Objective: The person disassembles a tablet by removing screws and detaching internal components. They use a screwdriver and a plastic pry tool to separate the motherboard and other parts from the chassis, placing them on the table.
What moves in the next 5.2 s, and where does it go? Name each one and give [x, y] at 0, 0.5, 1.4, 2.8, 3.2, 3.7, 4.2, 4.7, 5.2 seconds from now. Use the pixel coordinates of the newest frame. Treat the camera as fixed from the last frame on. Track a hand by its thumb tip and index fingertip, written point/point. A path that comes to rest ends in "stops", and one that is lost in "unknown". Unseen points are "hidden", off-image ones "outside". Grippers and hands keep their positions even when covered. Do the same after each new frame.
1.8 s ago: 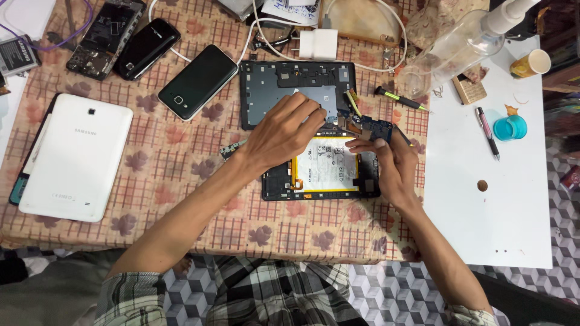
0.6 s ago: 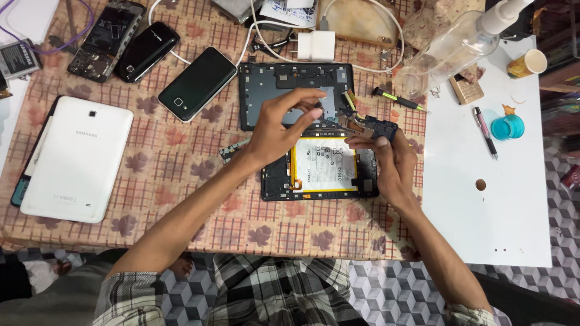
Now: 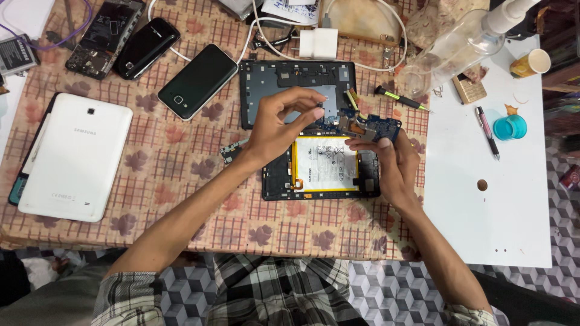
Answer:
blue tablet motherboard: [365, 127] [367, 124] [366, 125] [312, 144] [314, 146] [305, 127] [311, 140] [310, 138] [286, 113]
yellow and orange toothbrush: [358, 111] [358, 111] [358, 111] [372, 131] [372, 128] [333, 148] [347, 140] [347, 141] [322, 153]
left hand: [320, 115]/[323, 99] [323, 121]/[325, 106] [325, 125]/[325, 102] [316, 106]/[345, 105] [320, 107]/[350, 109] [294, 91]/[326, 83] [303, 96]/[345, 101] [311, 100]/[345, 99] [273, 81]/[300, 65]
right hand: [385, 137]/[370, 130] [388, 133]/[374, 135] [388, 131]/[373, 134] [371, 141]/[376, 138] [381, 139]/[381, 135] [365, 167]/[339, 147] [374, 162]/[348, 141] [375, 159]/[349, 141] [353, 174]/[326, 153]

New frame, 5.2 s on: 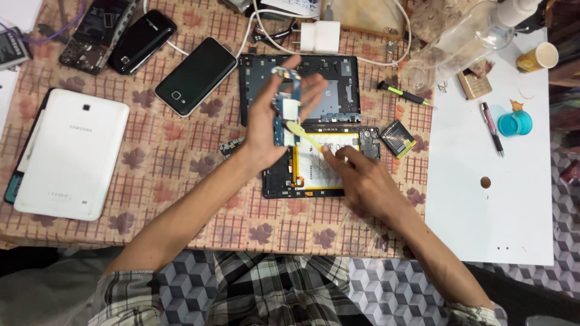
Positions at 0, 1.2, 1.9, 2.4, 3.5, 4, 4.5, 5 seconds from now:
blue tablet motherboard: [288, 109] [303, 123] [285, 112] [296, 118] [306, 129] [300, 122] [306, 137] [303, 128]
yellow and orange toothbrush: [324, 150] [329, 152] [316, 161] [330, 140] [344, 133] [343, 135] [340, 145] [330, 161]
left hand: [276, 75]/[303, 58] [302, 86]/[334, 77] [260, 82]/[280, 57] [279, 82]/[305, 63] [308, 89]/[341, 83] [294, 82]/[324, 73] [319, 100]/[346, 102] [310, 89]/[340, 91]
right hand: [355, 172]/[328, 149] [363, 182]/[331, 156] [342, 181]/[317, 160] [350, 167]/[332, 141] [365, 156]/[349, 133] [359, 161]/[339, 140] [360, 165]/[335, 155] [361, 169]/[338, 159]

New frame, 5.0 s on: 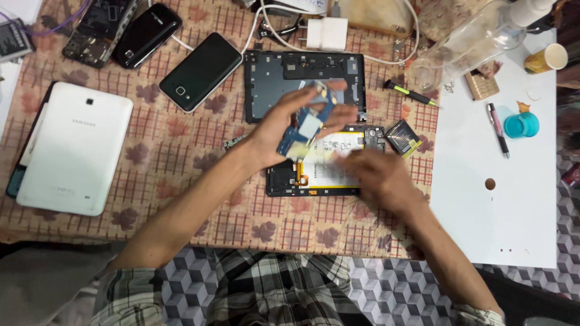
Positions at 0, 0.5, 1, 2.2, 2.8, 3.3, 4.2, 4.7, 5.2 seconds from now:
blue tablet motherboard: [307, 125] [307, 123] [303, 120] [308, 114] [304, 108] [303, 109] [280, 90] [288, 111] [297, 125]
yellow and orange toothbrush: [333, 158] [341, 156] [352, 135] [337, 135] [321, 163] [340, 141] [364, 131] [357, 136] [345, 137]
left hand: [316, 86]/[346, 88] [311, 82]/[343, 82] [301, 77]/[331, 71] [303, 80]/[332, 66] [291, 75]/[319, 60] [287, 74]/[314, 58] [263, 62]/[292, 62] [296, 78]/[306, 56] [300, 81]/[345, 81]
right hand: [365, 167]/[342, 157] [371, 162]/[344, 153] [373, 158]/[351, 136] [353, 161]/[340, 137] [349, 178]/[323, 162] [363, 158]/[339, 145] [385, 150]/[369, 129] [377, 153]/[364, 133] [365, 161]/[343, 141]

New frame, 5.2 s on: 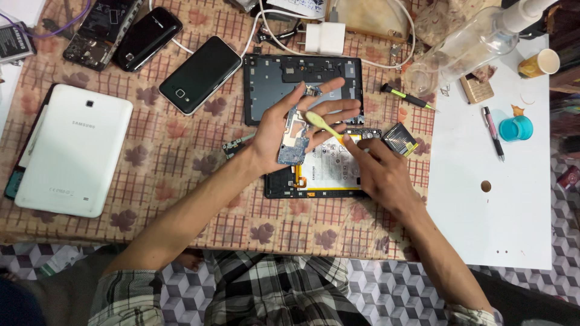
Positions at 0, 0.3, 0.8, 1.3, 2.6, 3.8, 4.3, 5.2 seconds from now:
blue tablet motherboard: [295, 127] [295, 127] [287, 118] [284, 115] [307, 140] [299, 135] [291, 121] [277, 109]
yellow and orange toothbrush: [343, 139] [344, 142] [329, 160] [340, 156] [324, 166] [322, 164] [331, 149] [333, 147]
left hand: [299, 83]/[343, 84] [295, 80]/[349, 84] [279, 70]/[333, 70] [280, 69]/[332, 69] [321, 99]/[364, 113] [303, 83]/[359, 98] [283, 74]/[336, 75] [252, 64]/[306, 53]
right hand: [363, 162]/[342, 142] [362, 165]/[340, 145] [358, 171]/[331, 158] [367, 178]/[345, 157] [358, 177]/[331, 166] [356, 174]/[332, 162] [355, 161]/[333, 148] [356, 166]/[331, 152]

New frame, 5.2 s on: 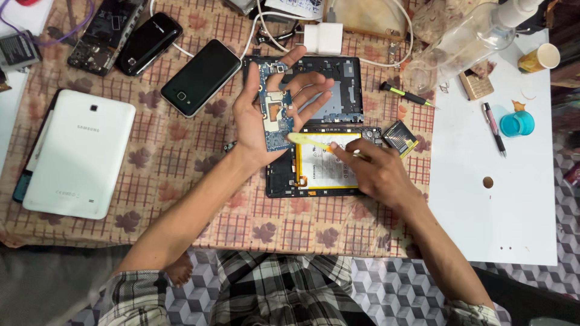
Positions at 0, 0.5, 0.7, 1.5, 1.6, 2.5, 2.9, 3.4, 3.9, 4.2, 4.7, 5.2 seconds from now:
blue tablet motherboard: [275, 109] [285, 117] [292, 122] [298, 128] [303, 135] [297, 128] [294, 126] [292, 121] [279, 106] [284, 108] [308, 123] [338, 117]
yellow and orange toothbrush: [333, 146] [328, 155] [325, 158] [337, 152] [328, 159] [347, 141] [363, 134] [359, 135] [425, 131] [448, 134] [447, 146] [452, 149]
left hand: [249, 64]/[303, 52] [267, 70]/[320, 67] [277, 75]/[328, 74] [298, 82]/[352, 91] [305, 88]/[358, 100] [291, 78]/[348, 86] [287, 75]/[342, 90] [284, 71]/[332, 81] [267, 55]/[316, 59] [283, 64]/[320, 66] [307, 92]/[313, 85] [317, 103]/[317, 94]
right hand: [356, 164]/[331, 150] [355, 168]/[329, 153] [356, 166]/[329, 155] [365, 158]/[340, 151] [359, 168]/[334, 159] [373, 155]/[349, 138] [392, 150]/[368, 133] [385, 148]/[362, 132] [438, 139]/[433, 126] [463, 146]/[461, 130] [452, 143]/[453, 126] [362, 130]/[360, 106]

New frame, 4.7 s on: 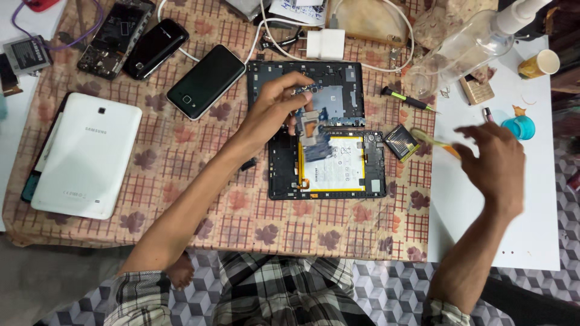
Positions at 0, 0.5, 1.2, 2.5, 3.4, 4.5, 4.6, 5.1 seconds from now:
blue tablet motherboard: [310, 126] [340, 120] [325, 140] [276, 155] [276, 164] [269, 172] stops
yellow and orange toothbrush: [449, 149] [452, 152] [452, 152] [452, 152] [456, 157] [380, 135] [377, 135] [350, 139]
left hand: [308, 95]/[315, 88] [318, 106]/[319, 97] [310, 153]/[323, 119] [280, 148]/[261, 144] [271, 172]/[276, 146] [298, 162]/[308, 137] [299, 150]/[307, 133] [300, 152]/[300, 127]
right hand: [454, 146]/[455, 129] [363, 132]/[362, 109] [349, 136]/[347, 118] [363, 137]/[362, 129] [450, 150]/[448, 142] [386, 140]/[367, 130] [385, 139]/[364, 129] [355, 138]/[344, 137]

